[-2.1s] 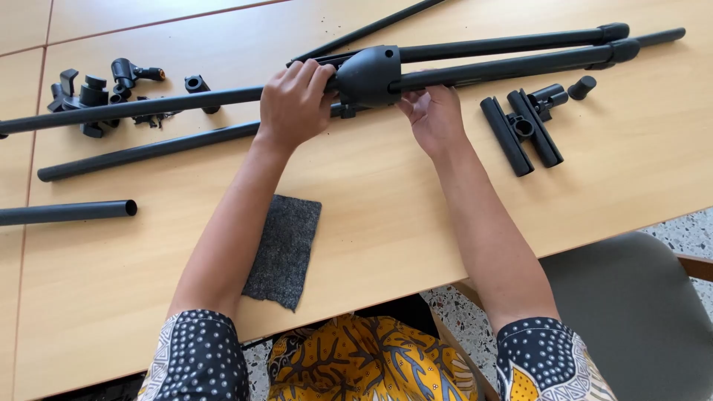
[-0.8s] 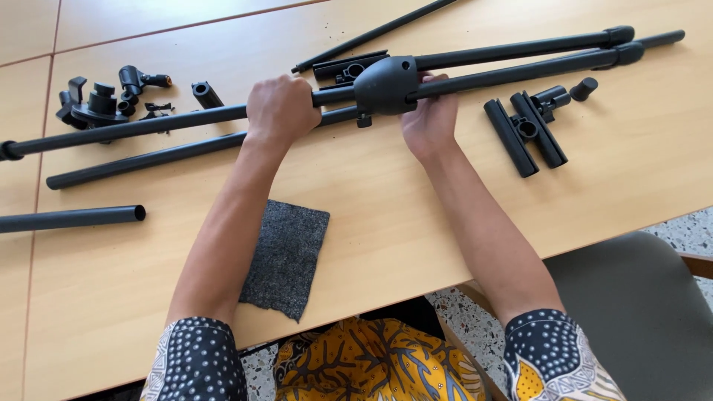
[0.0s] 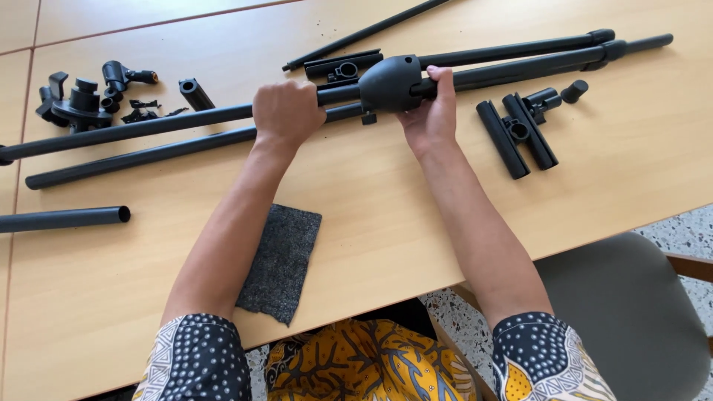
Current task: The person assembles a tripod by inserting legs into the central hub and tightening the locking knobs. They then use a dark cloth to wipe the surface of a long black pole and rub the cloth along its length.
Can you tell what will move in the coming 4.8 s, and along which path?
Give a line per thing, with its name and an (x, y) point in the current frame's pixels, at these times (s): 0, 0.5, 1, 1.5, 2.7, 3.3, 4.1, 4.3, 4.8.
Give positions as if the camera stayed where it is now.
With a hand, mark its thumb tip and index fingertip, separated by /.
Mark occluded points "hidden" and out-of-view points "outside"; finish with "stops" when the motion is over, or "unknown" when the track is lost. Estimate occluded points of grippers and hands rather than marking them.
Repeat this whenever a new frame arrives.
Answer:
black tripod stand with folding legs: (389, 86) (385, 70) (357, 65) (349, 82) (295, 114) (283, 116) (300, 122) (307, 122) (282, 96)
left hand: (304, 108)/(301, 115) (299, 92)/(294, 100) (280, 76)/(276, 87) (263, 92)/(259, 108) (250, 126)/(249, 129) (239, 124)/(238, 127) (275, 136)/(255, 121) (303, 149)/(267, 117) (285, 125)/(238, 106)
right hand: (430, 70)/(423, 74) (428, 52)/(398, 58) (376, 63)/(355, 47) (375, 103)/(353, 40) (352, 116)/(347, 79) (346, 107)/(348, 110) (345, 120)/(365, 101) (350, 116)/(371, 102) (390, 89)/(393, 82)

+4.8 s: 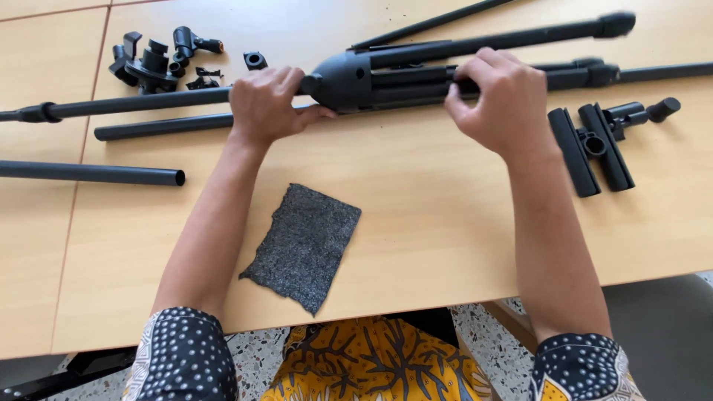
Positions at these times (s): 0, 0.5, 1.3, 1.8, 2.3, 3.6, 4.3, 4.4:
black tripod stand with folding legs: (341, 81) (309, 59) (329, 77) (339, 79) (347, 70) (407, 58) (354, 59) (358, 60)
left hand: (338, 111)/(295, 86) (311, 90)/(263, 71) (328, 109)/(284, 86) (337, 109)/(293, 86) (342, 105)/(299, 80) (279, 76)/(254, 76) (316, 67)/(311, 59) (320, 69)/(314, 60)
right hand: (455, 87)/(459, 80) (400, 124)/(417, 127) (408, 4)/outside (386, 88)/(421, 54) (397, 75)/(412, 74) (419, 96)/(425, 47) (432, 66)/(408, 64) (396, 82)/(385, 63)

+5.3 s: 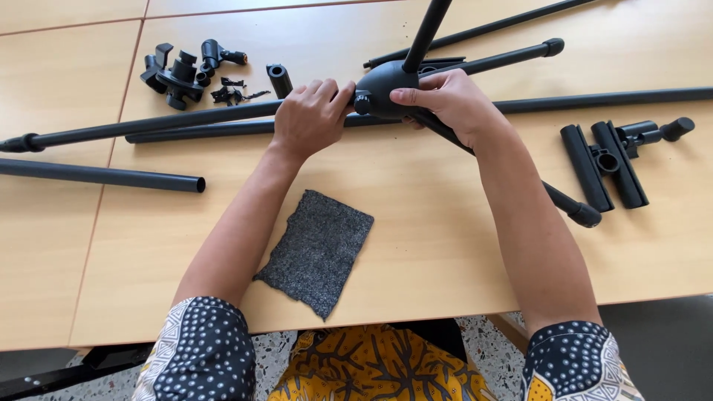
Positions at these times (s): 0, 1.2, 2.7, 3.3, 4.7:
black tripod stand with folding legs: (385, 89) (402, 85) (409, 90) (399, 88) (386, 90)
left hand: (355, 101)/(349, 85) (371, 101)/(362, 86) (386, 110)/(366, 93) (379, 108)/(357, 91) (374, 107)/(354, 91)
right hand: (390, 95)/(400, 107) (405, 89)/(397, 77) (452, 65)/(433, 63) (450, 48)/(437, 56) (422, 70)/(456, 61)

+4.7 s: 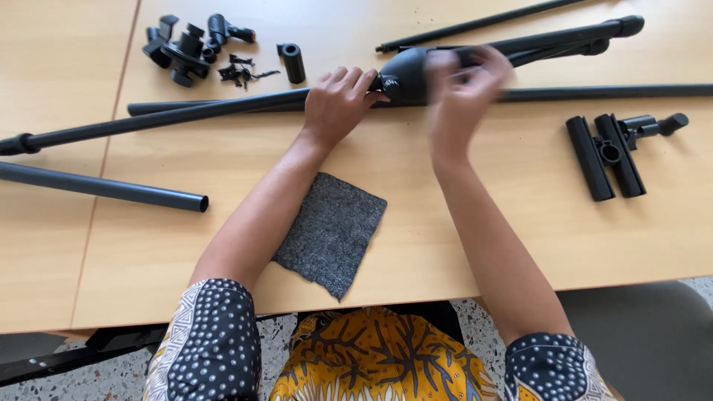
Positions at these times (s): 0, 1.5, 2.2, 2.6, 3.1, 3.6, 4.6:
black tripod stand with folding legs: (403, 76) (402, 72) (392, 86) (398, 86) (406, 82) stops
left hand: (390, 93)/(371, 76) (371, 94)/(373, 78) (380, 91)/(373, 77) (383, 90)/(375, 79) (387, 92)/(384, 72) (386, 91)/(382, 73) (384, 85)/(379, 69)
right hand: (445, 55)/(479, 48) (372, 92)/(398, 86) (367, 112)/(390, 69) (405, 111)/(398, 46) (408, 102)/(409, 58) (417, 78)/(414, 57) (406, 71)/(417, 52)

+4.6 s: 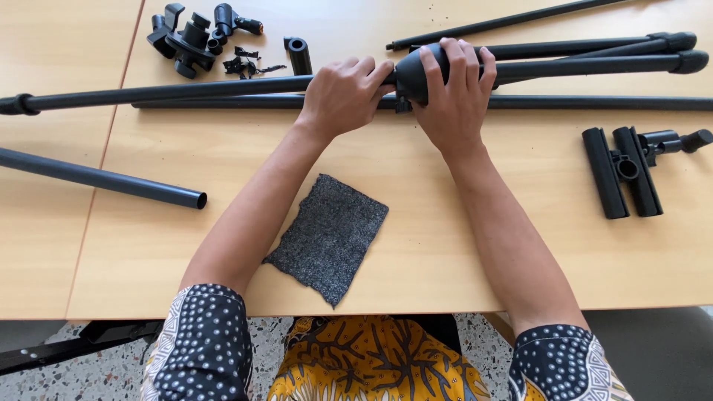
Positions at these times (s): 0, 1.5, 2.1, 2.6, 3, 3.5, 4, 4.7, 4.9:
right hand: (414, 70)/(426, 51) (395, 108)/(385, 107) (398, 101)/(383, 103) (397, 106)/(383, 107) (386, 114)/(388, 107) (384, 118)/(390, 109) (400, 107)/(378, 110) (403, 102)/(379, 109) (397, 113)/(396, 107)

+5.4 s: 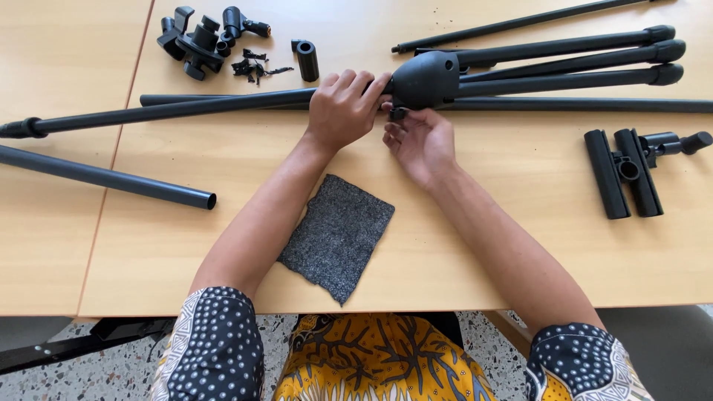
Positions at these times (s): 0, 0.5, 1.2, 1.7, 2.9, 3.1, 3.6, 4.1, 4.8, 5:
black tripod stand with folding legs: (423, 79) (423, 81) (420, 80) (414, 81) (418, 77) (417, 78) (417, 79) (416, 81) (415, 91) (417, 90)
left hand: (389, 92)/(386, 74) (390, 94)/(387, 75) (386, 94)/(384, 74) (381, 90)/(381, 72) (385, 88)/(383, 68) (385, 90)/(383, 70) (383, 90)/(381, 71) (387, 97)/(382, 86) (399, 103)/(385, 85) (386, 100)/(388, 83)
right hand: (410, 114)/(394, 111) (406, 117)/(390, 109) (385, 121)/(387, 112) (405, 100)/(376, 110) (402, 109)/(377, 112) (402, 107)/(394, 107) (405, 106)/(381, 111) (393, 110)/(417, 99) (409, 119)/(412, 69) (411, 118)/(412, 70)

